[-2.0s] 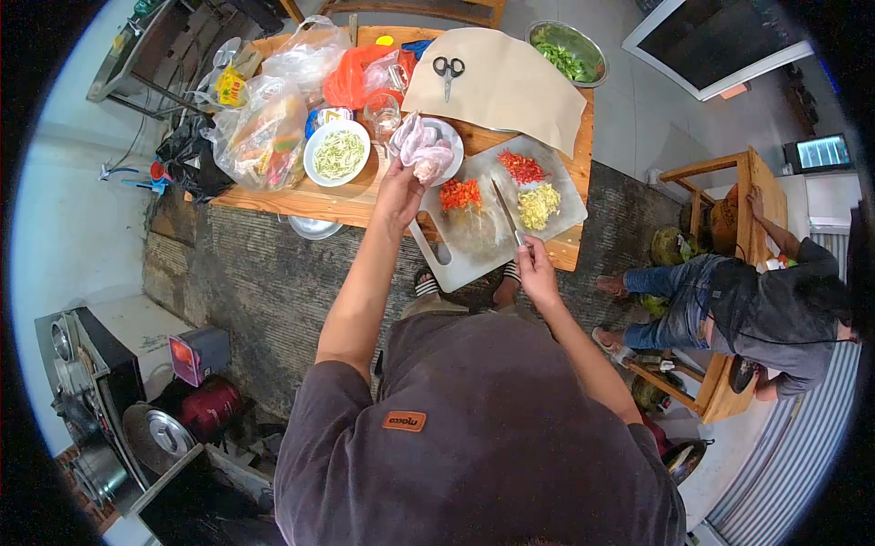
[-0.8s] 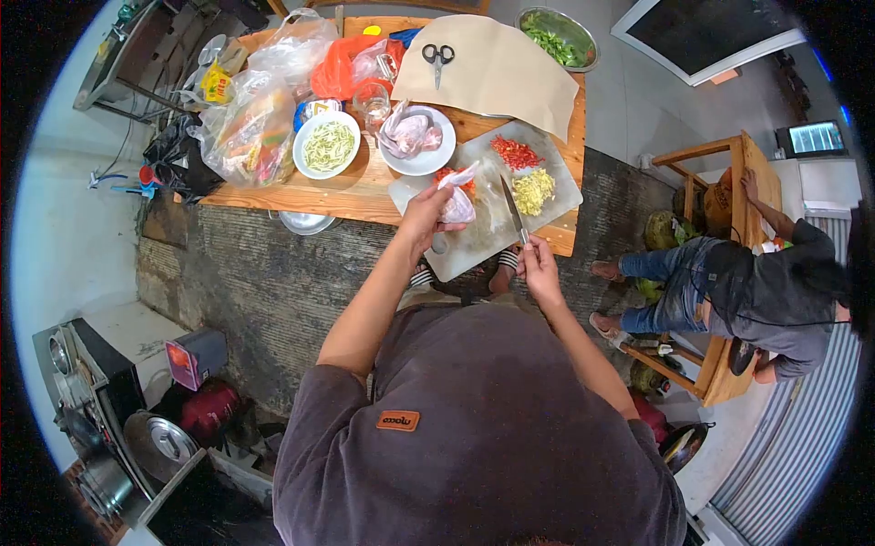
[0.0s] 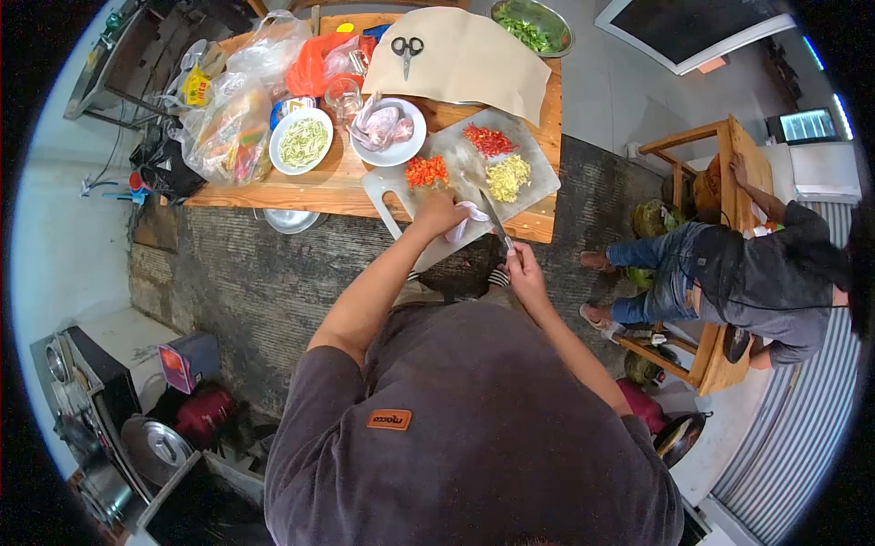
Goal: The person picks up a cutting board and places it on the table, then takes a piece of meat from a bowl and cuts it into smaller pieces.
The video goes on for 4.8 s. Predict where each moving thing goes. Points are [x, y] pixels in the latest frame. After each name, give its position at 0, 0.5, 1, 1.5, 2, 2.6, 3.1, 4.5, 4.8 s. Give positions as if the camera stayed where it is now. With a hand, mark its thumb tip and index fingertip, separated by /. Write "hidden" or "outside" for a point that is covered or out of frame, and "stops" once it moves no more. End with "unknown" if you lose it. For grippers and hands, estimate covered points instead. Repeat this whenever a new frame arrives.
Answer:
kitchen knife: [495, 221] [490, 220] [478, 220] [474, 217] [477, 217] [475, 217] [471, 212] stops
right hand: [510, 252]/[507, 246] [508, 250]/[507, 242] [494, 250]/[497, 237] [489, 247]/[492, 229] [488, 241]/[494, 230] [484, 243]/[489, 236] [481, 236]/[487, 237] [474, 234]/[484, 234] [473, 231]/[482, 233]

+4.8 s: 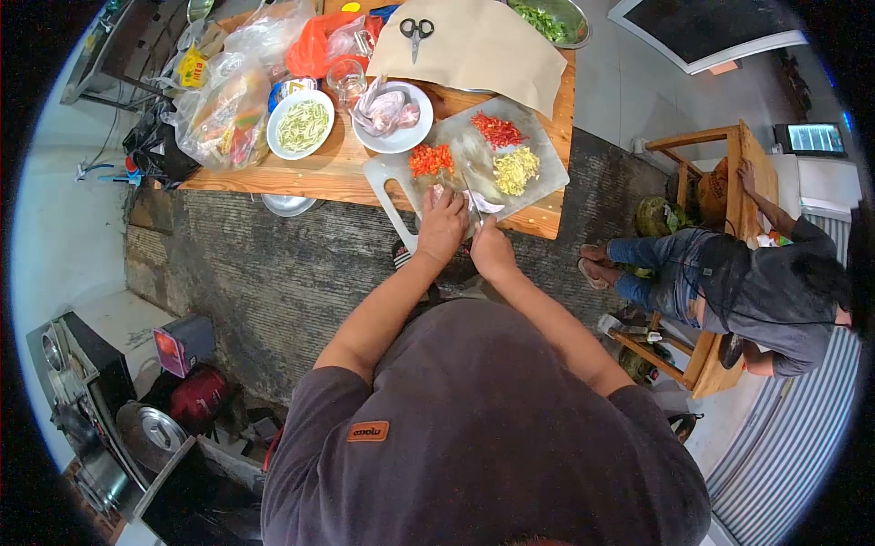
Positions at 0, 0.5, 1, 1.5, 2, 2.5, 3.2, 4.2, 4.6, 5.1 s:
kitchen knife: [473, 201] [470, 192] [472, 202] [471, 199] [472, 205] [470, 204] [472, 189] [494, 206] [489, 207] [480, 207]
raw chicken wing: [466, 199] [467, 199] [466, 197] [466, 198] [465, 198] [441, 189] [439, 188] [465, 196] [460, 205] [452, 218]
right hand: [478, 224]/[487, 226] [473, 214]/[483, 217] [476, 224]/[486, 230] [473, 222]/[483, 225] [472, 225]/[484, 227] [473, 227]/[484, 228] [475, 209]/[483, 216] [498, 231]/[505, 232] [495, 230]/[501, 230] [492, 231]/[494, 231]

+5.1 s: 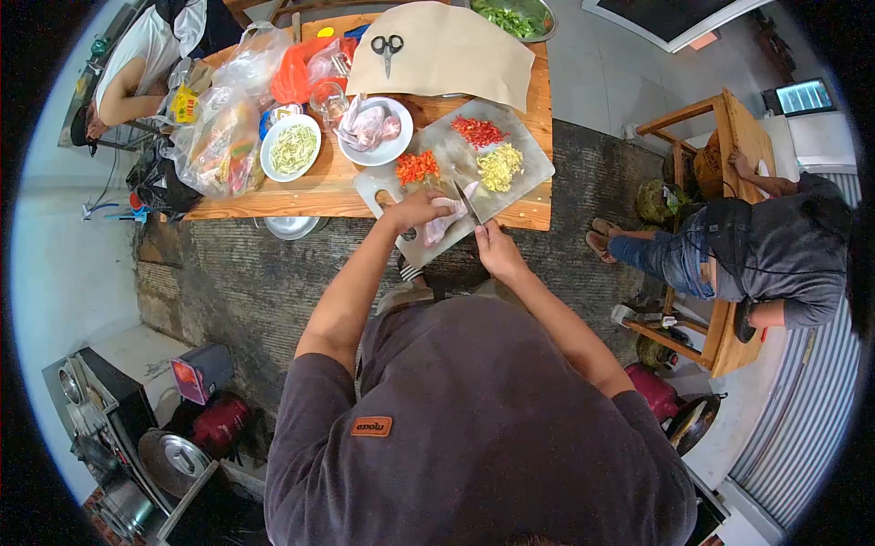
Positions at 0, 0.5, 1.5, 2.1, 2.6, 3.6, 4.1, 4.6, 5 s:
raw chicken wing: [442, 220] [453, 208] stops

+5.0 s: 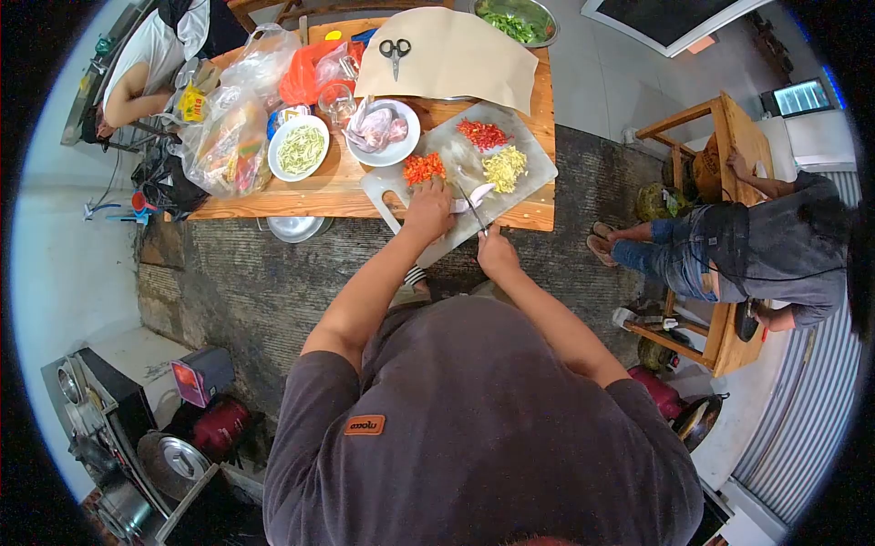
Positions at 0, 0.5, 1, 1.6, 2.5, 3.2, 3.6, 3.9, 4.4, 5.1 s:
kitchen knife: [473, 209] [473, 210] [478, 212] [475, 219] [458, 224] [467, 224] [481, 233] [488, 236] [478, 230] [459, 224]
left hand: [447, 214]/[447, 191] [439, 216]/[433, 193] [449, 223]/[450, 202] [441, 228]/[425, 202] [443, 219]/[430, 199] [448, 223]/[432, 198] [449, 217]/[433, 204] stops
right hand: [482, 234]/[494, 230] [482, 233]/[494, 230] [482, 233]/[493, 233] [480, 241]/[493, 247] [461, 242]/[470, 242] [472, 249]/[479, 248] [487, 257]/[491, 256] [496, 260]/[501, 260] [486, 253]/[492, 251] [471, 249]/[477, 247]

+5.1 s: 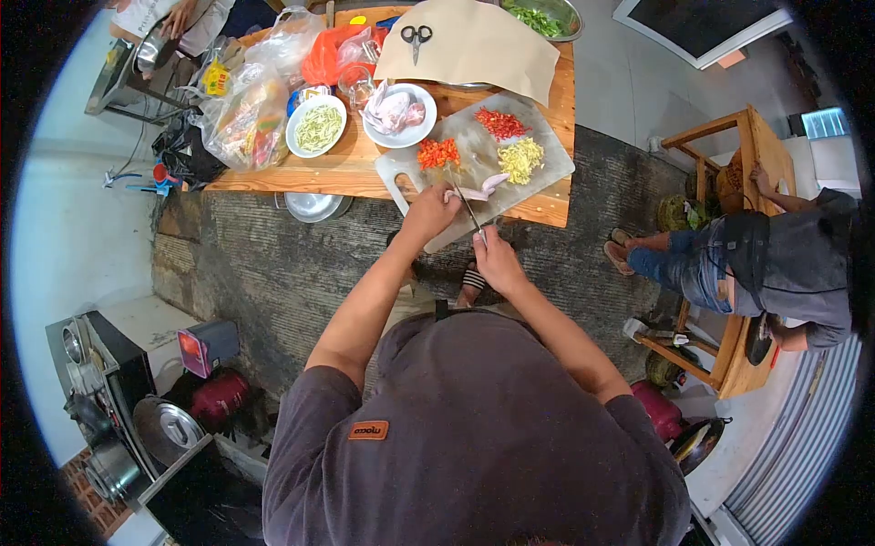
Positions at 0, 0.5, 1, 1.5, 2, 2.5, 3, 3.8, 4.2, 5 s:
kitchen knife: [468, 210] [467, 204] [465, 201] [463, 201] [459, 195] [455, 194] [458, 200] [461, 203] [463, 204] [468, 206]
right hand: [478, 236]/[485, 235] [475, 228]/[484, 229] [470, 223]/[480, 224] [467, 224]/[477, 225] [463, 219]/[472, 221] [459, 220]/[469, 219] [462, 225]/[471, 228] [464, 227]/[473, 229] [463, 225]/[473, 228] [472, 230]/[481, 236]

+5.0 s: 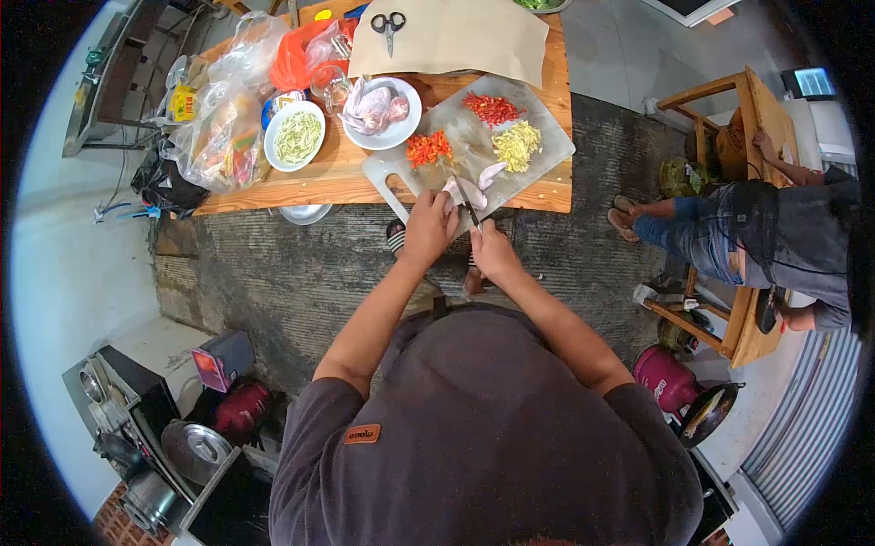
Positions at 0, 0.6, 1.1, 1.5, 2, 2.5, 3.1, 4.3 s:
kitchen knife: [466, 202] [460, 197] [461, 200] [459, 194] [455, 184] [454, 181] [488, 196] [460, 194]
left hand: [456, 209]/[448, 197] [453, 195]/[448, 186] [454, 195]/[449, 187] [452, 195]/[448, 188] [451, 196]/[448, 189] [450, 197]/[448, 189] [457, 211]/[444, 190] [453, 191]/[448, 183]
right hand: [473, 228]/[483, 232] [464, 226]/[476, 230] [464, 227]/[475, 230] [463, 223]/[474, 227] [459, 217]/[471, 217] [465, 208]/[479, 207] [492, 218]/[505, 224] [466, 224]/[477, 224]

